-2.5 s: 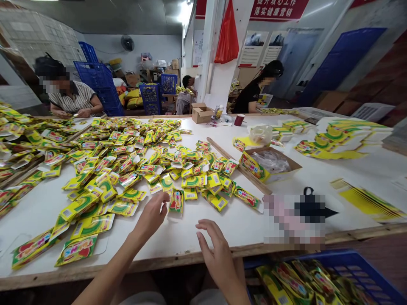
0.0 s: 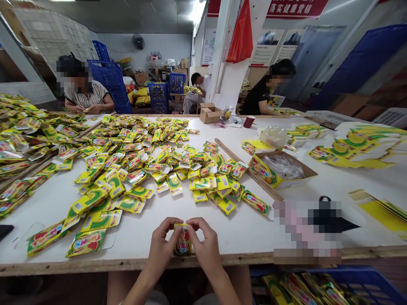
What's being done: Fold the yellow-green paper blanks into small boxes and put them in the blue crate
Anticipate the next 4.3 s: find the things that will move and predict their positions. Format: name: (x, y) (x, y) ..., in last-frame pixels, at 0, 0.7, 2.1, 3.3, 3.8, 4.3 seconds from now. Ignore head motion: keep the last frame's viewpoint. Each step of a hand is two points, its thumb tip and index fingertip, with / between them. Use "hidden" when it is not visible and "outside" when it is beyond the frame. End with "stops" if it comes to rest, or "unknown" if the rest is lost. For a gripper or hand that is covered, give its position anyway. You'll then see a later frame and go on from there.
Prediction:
yellow-green paper box: (183, 241) (207, 242) hidden hidden hidden hidden
yellow-green paper box: (162, 185) (162, 185) (184, 237) (188, 241) (190, 242) hidden
left hand: (182, 226)/(183, 224) (172, 223)/(177, 216) (182, 232)/(177, 220) (186, 229)/(188, 230) (181, 231)/(187, 224) (171, 188)/(167, 186)
right hand: (189, 225)/(186, 225) (217, 232)/(213, 234) (193, 236)/(192, 222) (192, 227)/(189, 229) (202, 235)/(197, 234) (252, 266)/(247, 263)

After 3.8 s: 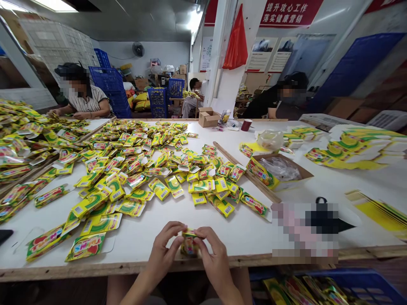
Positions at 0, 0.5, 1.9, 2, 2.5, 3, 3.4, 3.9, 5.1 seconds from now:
yellow-green paper box: (159, 189) (162, 189) (182, 241) (182, 240) (183, 242) (184, 244) (289, 276) hidden hidden
yellow-green paper box: (140, 196) (140, 196) (140, 196) (140, 196) (140, 196) (140, 196) (138, 199) (181, 244) (185, 247)
left hand: (181, 233)/(187, 226) (170, 191)/(167, 189) (179, 228)/(179, 219) (179, 228)/(180, 221) (181, 226)/(182, 224) (183, 232)/(187, 229) (151, 212)/(156, 201) (177, 222)/(182, 222) (187, 235)/(190, 232)
right hand: (202, 236)/(196, 236) (251, 267)/(247, 264) (190, 222)/(188, 220) (190, 224)/(187, 220) (187, 225)/(186, 225) (187, 228)/(184, 230) (284, 250)/(284, 249) (193, 240)/(192, 235) (194, 234)/(190, 231)

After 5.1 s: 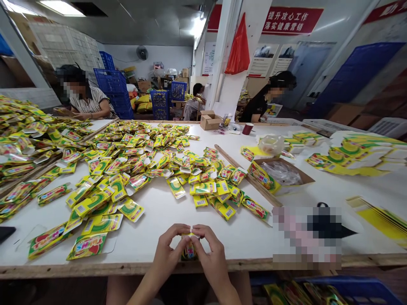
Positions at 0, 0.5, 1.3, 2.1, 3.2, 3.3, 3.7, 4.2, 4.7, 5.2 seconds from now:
yellow-green paper box: (131, 210) (131, 210) (131, 211) (148, 222) (188, 246) (187, 246) (188, 242) (187, 242) (244, 257) hidden
left hand: (188, 237)/(191, 234) (187, 237)/(191, 237) (125, 225)/(138, 210) (162, 217)/(165, 219) (184, 240)/(188, 234) (185, 239)/(189, 234) (185, 231)/(187, 232) (183, 241)/(189, 235) (182, 211)/(183, 202) (182, 202)/(181, 184)
right hand: (195, 236)/(192, 234) (197, 235)/(194, 237) (292, 262)/(292, 262) (194, 243)/(190, 242) (193, 237)/(188, 235) (192, 238)/(188, 234) (192, 231)/(189, 232) (194, 239)/(189, 237) (255, 253)/(253, 253) (232, 247)/(230, 258)

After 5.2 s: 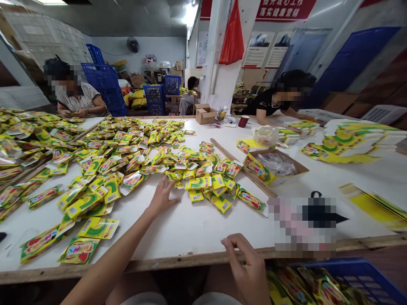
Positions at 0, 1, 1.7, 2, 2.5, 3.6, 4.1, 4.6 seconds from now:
yellow-green paper box: (167, 182) (171, 220) (171, 218) (173, 220) (176, 224) (187, 237) stops
left hand: (178, 198)/(176, 180) (167, 208)/(167, 213) (166, 207)/(163, 207) unknown
right hand: (225, 240)/(224, 250) (254, 273)/(247, 259) outside/(286, 294) outside outside (194, 230)/(192, 225) (193, 233)/(190, 228) (194, 225)/(190, 226)

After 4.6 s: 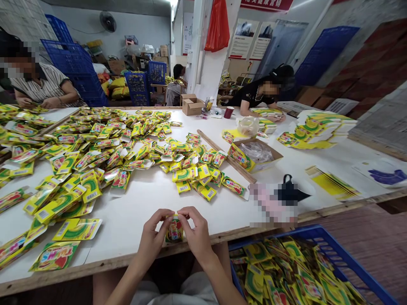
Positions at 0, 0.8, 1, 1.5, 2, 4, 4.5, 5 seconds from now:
yellow-green paper box: (174, 229) (322, 265) hidden hidden hidden hidden hidden hidden
yellow-green paper box: (121, 180) (121, 180) (124, 179) (164, 228) (169, 228) hidden hidden hidden
yellow-green paper box: hidden hidden hidden (59, 203) (59, 203) (59, 203) (92, 202) (121, 210)
bunch of yellow-green paper boxes: (65, 197) (65, 197) (65, 197) (65, 197) (65, 197) (62, 204) (93, 204) (121, 202)
bunch of yellow-green paper boxes: (198, 177) (198, 177) (198, 177) (198, 177) (198, 177) (198, 177) (200, 177) (174, 206)
left hand: (171, 218)/(174, 216) (124, 190)/(115, 181) (127, 186)/(116, 176) (153, 221)/(151, 208) (166, 224)/(169, 221) (35, 200)/(19, 201) (83, 199)/(81, 192) (120, 193)/(116, 182)
right hand: (180, 215)/(177, 216) (299, 242)/(301, 240) (226, 228)/(222, 228) (176, 230)/(174, 216) (176, 223)/(169, 219) (254, 227)/(252, 223) (210, 157)/(214, 155) (183, 188)/(181, 183)

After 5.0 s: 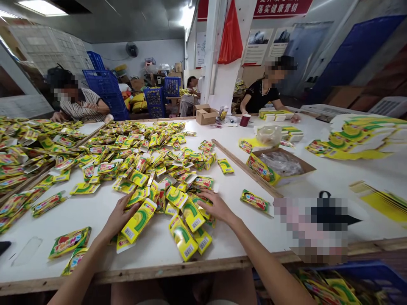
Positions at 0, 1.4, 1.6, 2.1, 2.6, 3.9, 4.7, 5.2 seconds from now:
yellow-green paper box: (139, 220) (136, 222) (136, 222) (136, 222) (136, 222) (150, 236) (173, 246) (178, 240)
bunch of yellow-green paper boxes: (139, 212) (125, 220) stops
bunch of yellow-green paper boxes: (189, 220) (193, 211) stops
left hand: (138, 203)/(134, 191) (172, 235)/(169, 226) (170, 234)/(172, 229) (170, 235)/(171, 234) (170, 242)/(174, 237) (146, 236)/(143, 228) (167, 239)/(173, 235) (178, 253)/(174, 230)
right hand: (198, 201)/(196, 196) (181, 238)/(177, 229) (180, 234)/(177, 224) (181, 230)/(180, 225) (178, 242)/(174, 237) (189, 249)/(186, 239) (179, 238)/(175, 240) (182, 250)/(175, 249)

